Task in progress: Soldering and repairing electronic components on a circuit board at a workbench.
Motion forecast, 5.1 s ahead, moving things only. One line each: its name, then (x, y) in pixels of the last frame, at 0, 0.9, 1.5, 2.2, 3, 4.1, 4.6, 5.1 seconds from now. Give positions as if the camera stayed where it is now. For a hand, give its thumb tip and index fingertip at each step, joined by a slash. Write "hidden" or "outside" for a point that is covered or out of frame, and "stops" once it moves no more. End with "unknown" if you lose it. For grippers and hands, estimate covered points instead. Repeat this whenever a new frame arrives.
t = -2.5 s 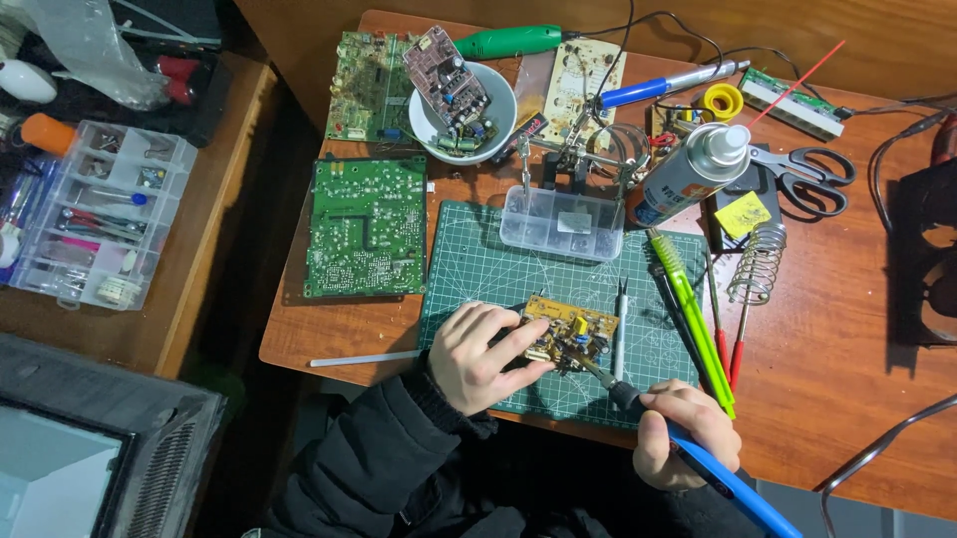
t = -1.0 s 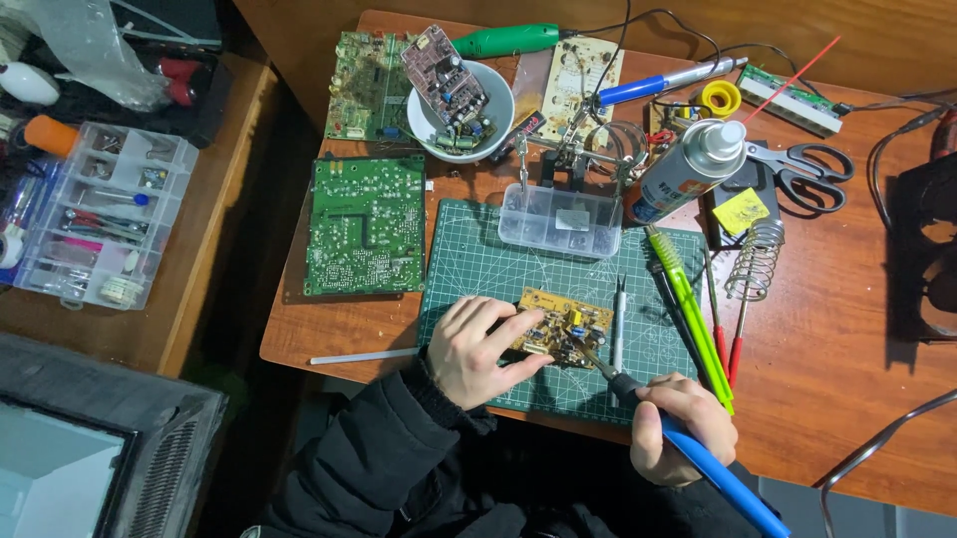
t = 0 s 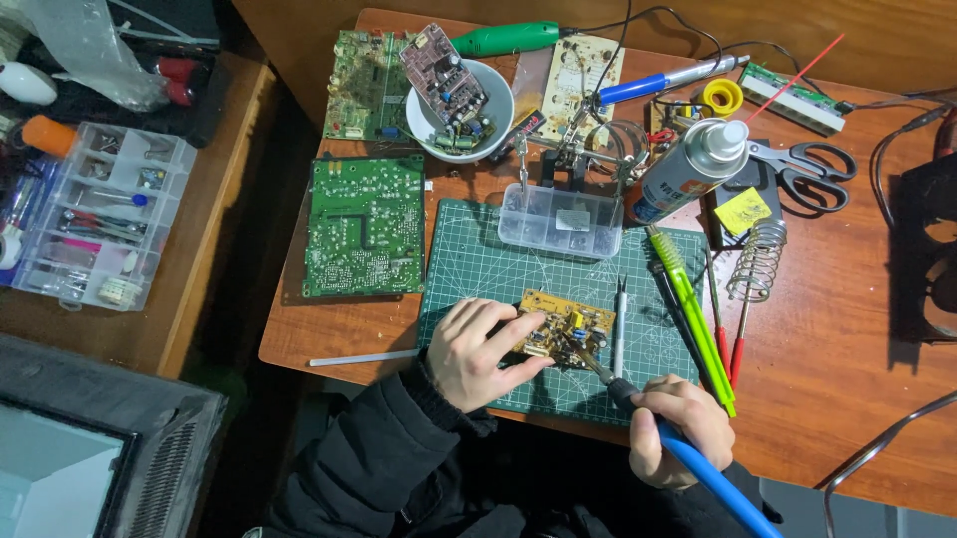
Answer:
right hand: (642, 407)/(636, 399) (638, 407)/(636, 398) (648, 410)/(646, 401) (658, 414)/(655, 399) (657, 412)/(654, 398) (658, 413)/(668, 399) (653, 412)/(656, 404) (656, 412)/(656, 403)

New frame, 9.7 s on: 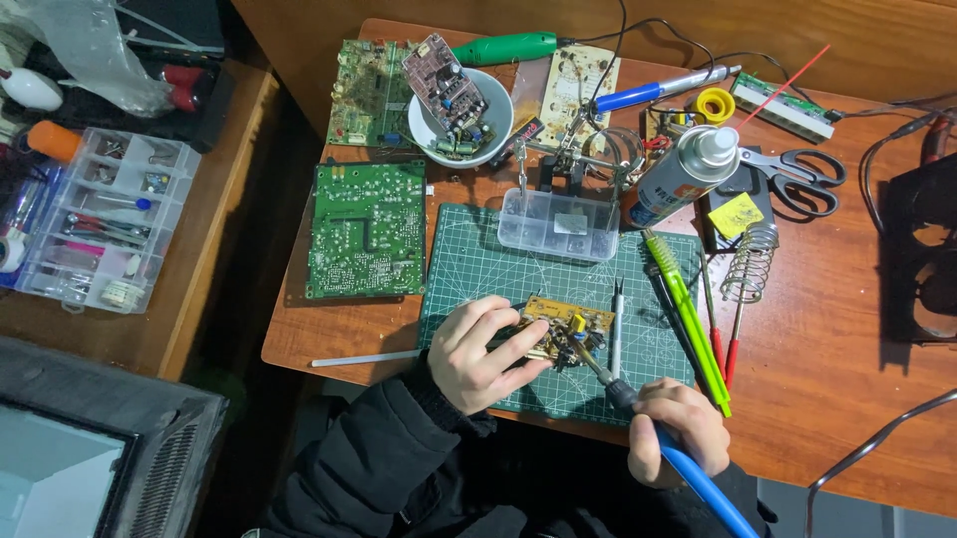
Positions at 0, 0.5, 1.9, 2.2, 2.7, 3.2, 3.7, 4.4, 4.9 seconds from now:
small yellow circuit board: (565, 332) (561, 329) (559, 335) (560, 340) (557, 342) (554, 339) (555, 339) (549, 314) (553, 315)
blue soldering iron with black collar: (671, 451) (675, 453) (689, 455) (692, 456) (689, 454) (689, 458) (686, 458) (689, 442) (685, 415)
left hand: (552, 356)/(542, 326) (553, 353)/(542, 320) (554, 367)/(547, 333) (553, 368)/(545, 338) (551, 368)/(544, 339) (552, 368)/(543, 334) (552, 366)/(543, 334) (539, 333)/(525, 296) (535, 333)/(532, 298)
right hand: (642, 414)/(642, 409) (653, 419)/(652, 411) (663, 418)/(659, 413) (672, 413)/(663, 405) (673, 415)/(665, 404) (671, 423)/(665, 410) (672, 422)/(664, 407) (669, 404)/(664, 395) (645, 384)/(666, 368)

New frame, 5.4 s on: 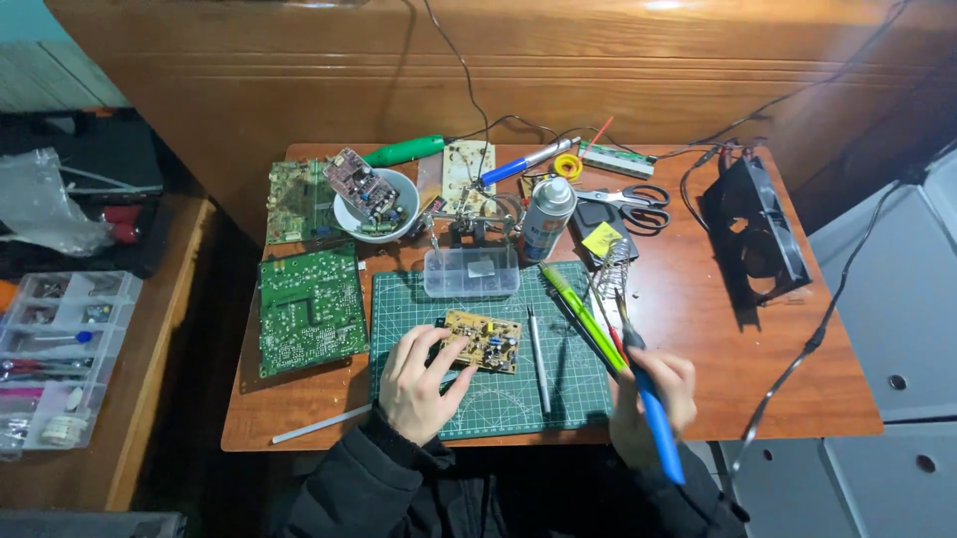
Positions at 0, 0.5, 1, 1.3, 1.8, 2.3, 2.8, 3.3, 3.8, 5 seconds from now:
blue soldering iron with black collar: (649, 392) (627, 327) (626, 307) stops
thin black brush: (579, 327) (579, 327) (579, 327) (579, 327) (561, 322) (518, 347) (521, 359) (520, 339) (552, 361) (549, 374)
left hand: (472, 361)/(462, 338) (473, 364)/(467, 346) (471, 362)/(464, 340) (471, 360)/(464, 339) (470, 365)/(464, 346) (477, 341)/(463, 306) (434, 312)/(443, 293) (479, 356)/(466, 308) (471, 370)/(465, 313) (484, 364)/(463, 328)
right hand: (626, 373)/(633, 352) (616, 323)/(624, 295) (631, 329)/(674, 289) (599, 347)/(596, 338) (570, 339)/(577, 341) (515, 358)/(522, 348) (511, 364)/(515, 354) (538, 354)/(509, 346) (546, 366)/(529, 343) (539, 372)/(524, 379)

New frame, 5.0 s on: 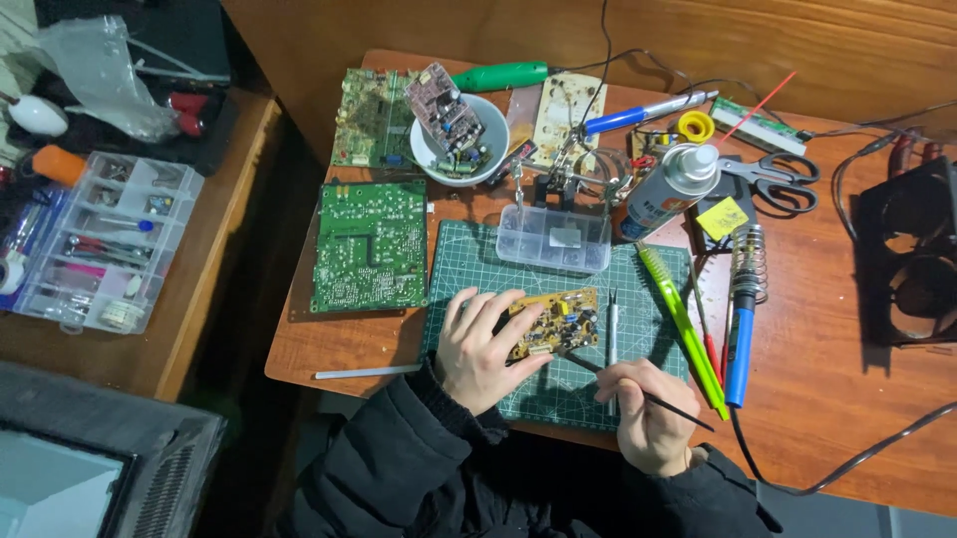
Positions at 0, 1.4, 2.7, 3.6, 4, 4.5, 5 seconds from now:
thin black brush: (637, 390) (666, 402) (629, 399) (634, 395) (637, 397) (629, 397) (631, 402)
right hand: (624, 383)/(599, 382) (641, 377)/(626, 366) (626, 398)/(600, 398) (638, 399)/(609, 398) (641, 401)/(613, 395) (620, 396)/(600, 397) (624, 398)/(602, 399)

